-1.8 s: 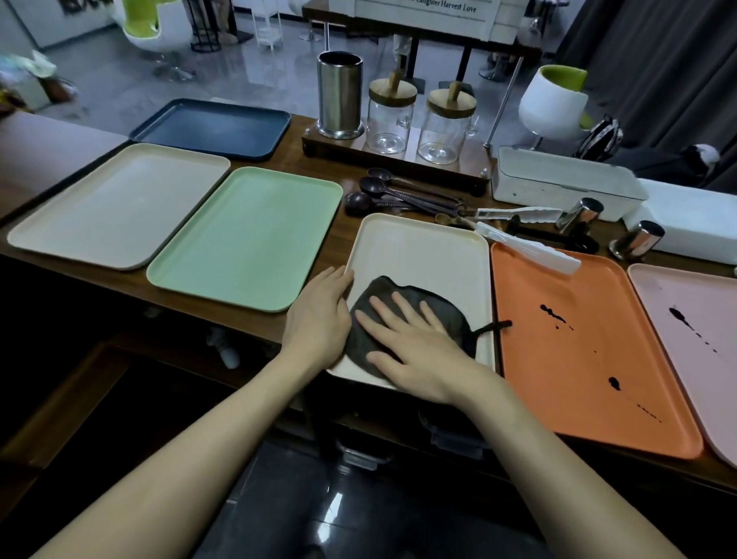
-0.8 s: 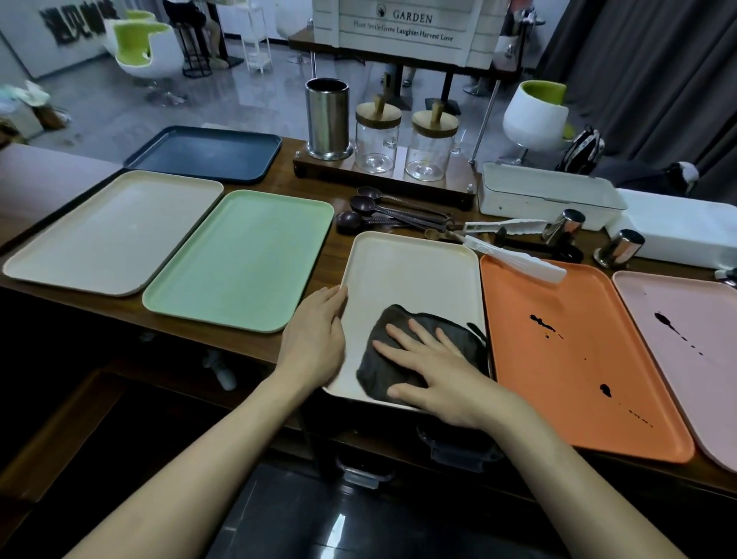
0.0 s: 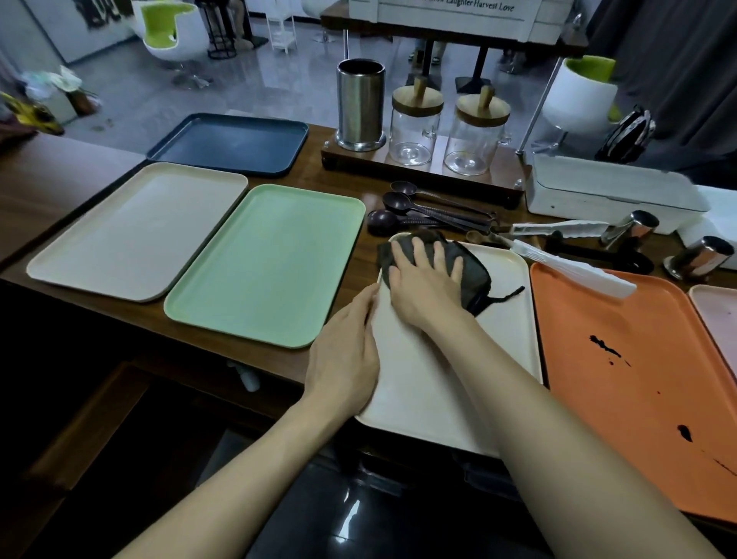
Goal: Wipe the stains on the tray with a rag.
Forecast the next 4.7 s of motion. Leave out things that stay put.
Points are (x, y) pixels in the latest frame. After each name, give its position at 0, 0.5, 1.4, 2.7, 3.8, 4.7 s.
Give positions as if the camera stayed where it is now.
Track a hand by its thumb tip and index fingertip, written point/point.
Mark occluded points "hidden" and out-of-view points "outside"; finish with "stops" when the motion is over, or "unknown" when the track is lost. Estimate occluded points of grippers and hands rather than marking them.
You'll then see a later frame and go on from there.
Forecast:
dark gray and purple rag: (438, 272) (442, 373) (464, 348) (447, 275) (463, 377) (452, 282)
left hand: (367, 315)/(370, 278) (372, 307)/(389, 299) (374, 332)/(379, 303) (371, 328)/(382, 301) (361, 319)/(377, 293) (367, 327)/(384, 298)
right hand: (396, 266)/(397, 240) (387, 392)/(371, 350) (458, 365)/(478, 344) (460, 290)/(454, 274) (421, 388)/(438, 334) (415, 289)/(432, 257)

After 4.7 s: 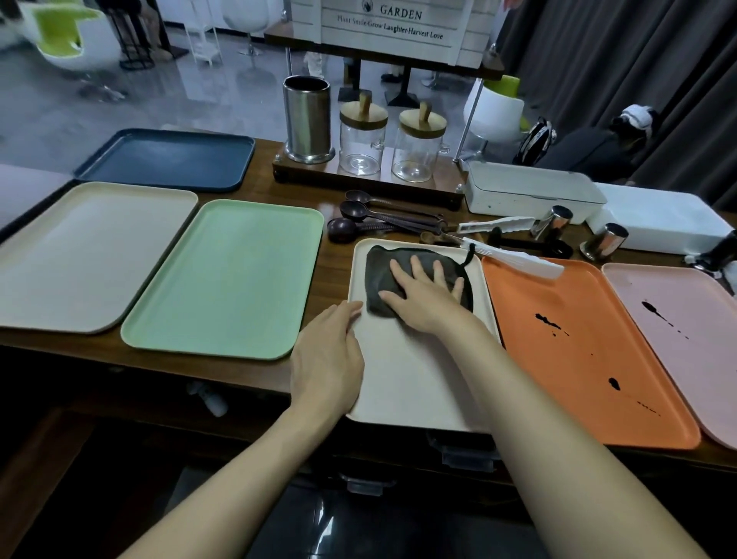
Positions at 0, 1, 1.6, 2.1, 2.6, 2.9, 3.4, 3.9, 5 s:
dark gray and purple rag: (415, 280) (424, 353) (436, 346) (427, 203) (405, 252) (413, 268) (428, 278) (444, 258) (415, 302)
left hand: (342, 330)/(356, 300) (380, 330)/(368, 320) (369, 337)/(381, 331) (326, 167)/(330, 175) (310, 215)/(319, 222) (394, 222)/(398, 223) (418, 238)/(430, 232) (395, 238)/(403, 231) (372, 275)/(382, 258)
right hand: (382, 289)/(393, 258) (386, 319)/(364, 308) (445, 298)/(434, 293) (519, 206)/(513, 197) (470, 238)/(475, 252) (424, 223)/(424, 228) (418, 240)/(420, 227) (471, 210)/(462, 202) (409, 308)/(406, 276)

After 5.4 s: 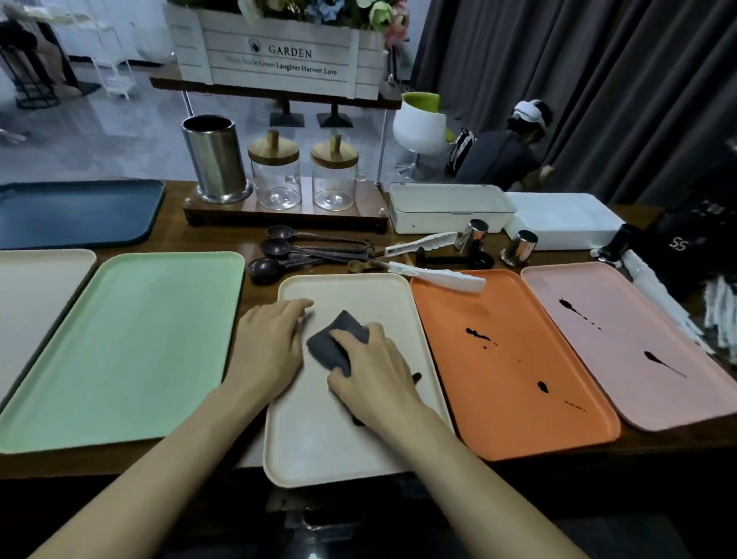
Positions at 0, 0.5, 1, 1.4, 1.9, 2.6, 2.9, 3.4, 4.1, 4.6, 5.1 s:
dark gray and purple rag: (348, 355) (507, 363) (507, 364) (492, 354) (494, 311) (493, 302) (472, 299) (493, 305) (531, 362) (543, 362) (467, 350)
left hand: (296, 325)/(306, 306) (442, 312)/(441, 305) (454, 286)/(442, 271) (419, 310)/(412, 301) (429, 307)/(414, 298) (429, 307)/(415, 300) (426, 308)/(416, 304) (427, 307)/(414, 306) (418, 307)/(411, 301) (441, 380)/(429, 345) (469, 399)/(432, 342)
right hand: (338, 367)/(333, 335) (505, 376)/(494, 341) (513, 380)/(486, 348) (493, 362)/(471, 336) (488, 306)/(479, 284) (491, 292)/(481, 282) (463, 300)/(456, 284) (488, 297)/(478, 278) (526, 355)/(518, 324) (538, 379)/(523, 342) (460, 372)/(444, 334)

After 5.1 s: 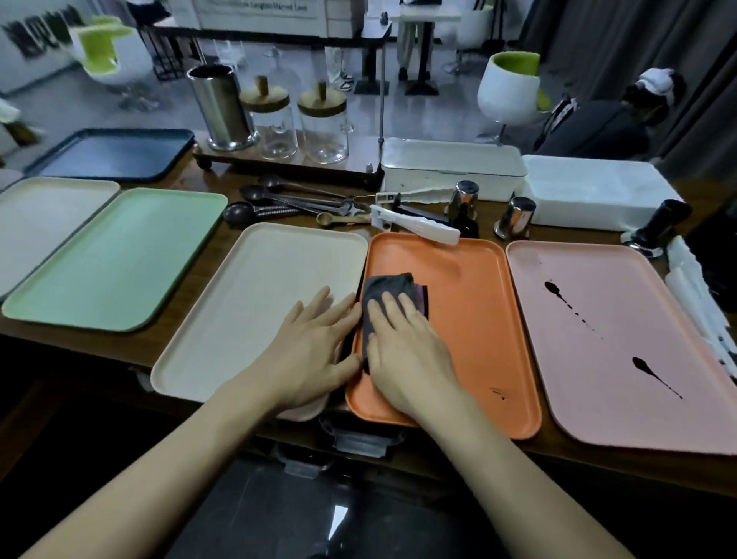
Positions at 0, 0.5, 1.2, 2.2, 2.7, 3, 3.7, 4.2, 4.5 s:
dark gray and purple rag: (391, 311) (395, 253) (461, 258) (447, 310) (417, 344) (437, 344) (481, 348) (478, 351) (474, 357)
orange tray: (441, 326) (441, 326) (441, 326) (441, 326) (441, 326) (441, 326) (441, 326) (429, 323) (423, 336)
left hand: (361, 355)/(362, 298) (361, 356)/(360, 304) (356, 359)/(359, 319) (367, 357)/(374, 302) (357, 405)/(373, 303) (357, 407)/(373, 303) (361, 407)/(375, 303) (387, 333)/(380, 301) (377, 334)/(383, 302)
right hand: (372, 330)/(374, 292) (374, 263)/(379, 231) (444, 266)/(446, 251) (440, 332)/(428, 291) (413, 367)/(405, 316) (421, 376)/(431, 337) (476, 384)/(468, 373) (460, 390)/(451, 368) (436, 418)/(451, 375)

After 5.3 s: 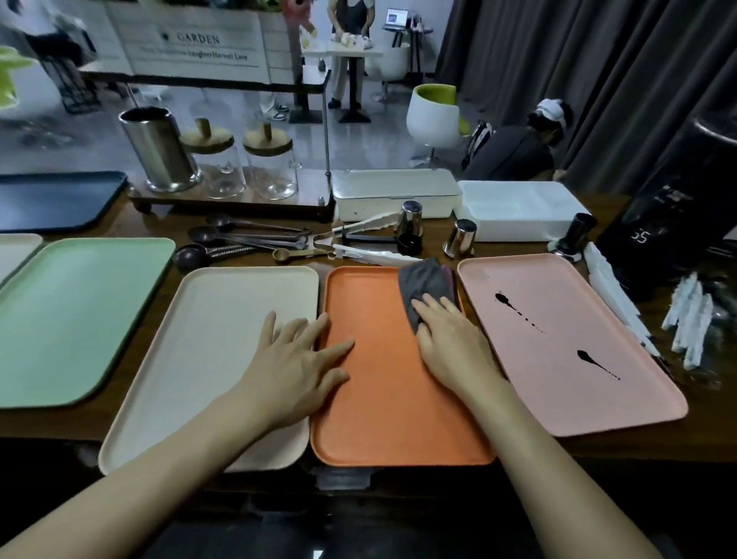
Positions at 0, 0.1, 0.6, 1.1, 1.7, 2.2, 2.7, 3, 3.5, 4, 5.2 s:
dark gray and purple rag: (427, 290) (424, 291) (363, 301) (396, 357) (387, 380) (437, 363) (419, 338) (443, 356) (571, 375) (531, 332) (490, 284)
left hand: (347, 369)/(353, 334) (342, 356)/(349, 326) (333, 358)/(333, 295) (333, 358)/(333, 297) (335, 357)/(333, 296) (333, 358)/(334, 298) (367, 359)/(365, 312) (408, 338)/(394, 308) (505, 319)/(487, 290) (487, 324)/(478, 292) (485, 341)/(465, 317)
right hand: (419, 324)/(411, 299) (419, 322)/(413, 300) (354, 325)/(351, 294) (380, 404)/(384, 356) (373, 427)/(379, 363) (432, 391)/(437, 347) (404, 355)/(411, 320) (451, 357)/(434, 327) (570, 374)/(550, 346) (526, 348)/(516, 316) (482, 298)/(473, 277)

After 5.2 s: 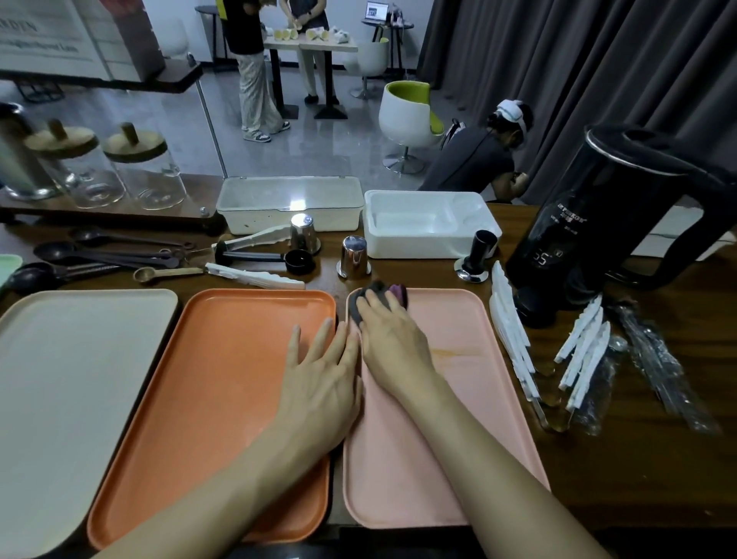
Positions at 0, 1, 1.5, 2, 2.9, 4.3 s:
dark gray and purple rag: (375, 309) (432, 308) (408, 369) (403, 391) (407, 407) (425, 424)
left hand: (349, 379)/(343, 347) (349, 376)/(343, 350) (351, 372)/(350, 339) (354, 369)/(354, 331) (355, 367)/(358, 330) (360, 393)/(368, 360)
right hand: (363, 325)/(360, 301) (421, 320)/(423, 291) (401, 389)/(399, 346) (398, 423)/(396, 374) (404, 446)/(401, 384) (450, 410)/(449, 361)

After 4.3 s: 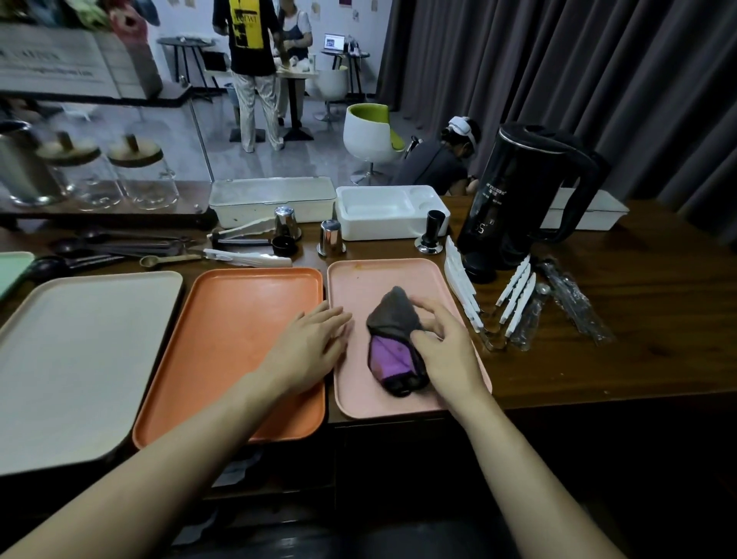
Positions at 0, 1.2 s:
dark gray and purple rag: (396, 342) (354, 281)
left hand: (344, 332)/(349, 310) (339, 338)/(336, 327)
right hand: (414, 329)/(410, 294) (347, 283)/(344, 264)

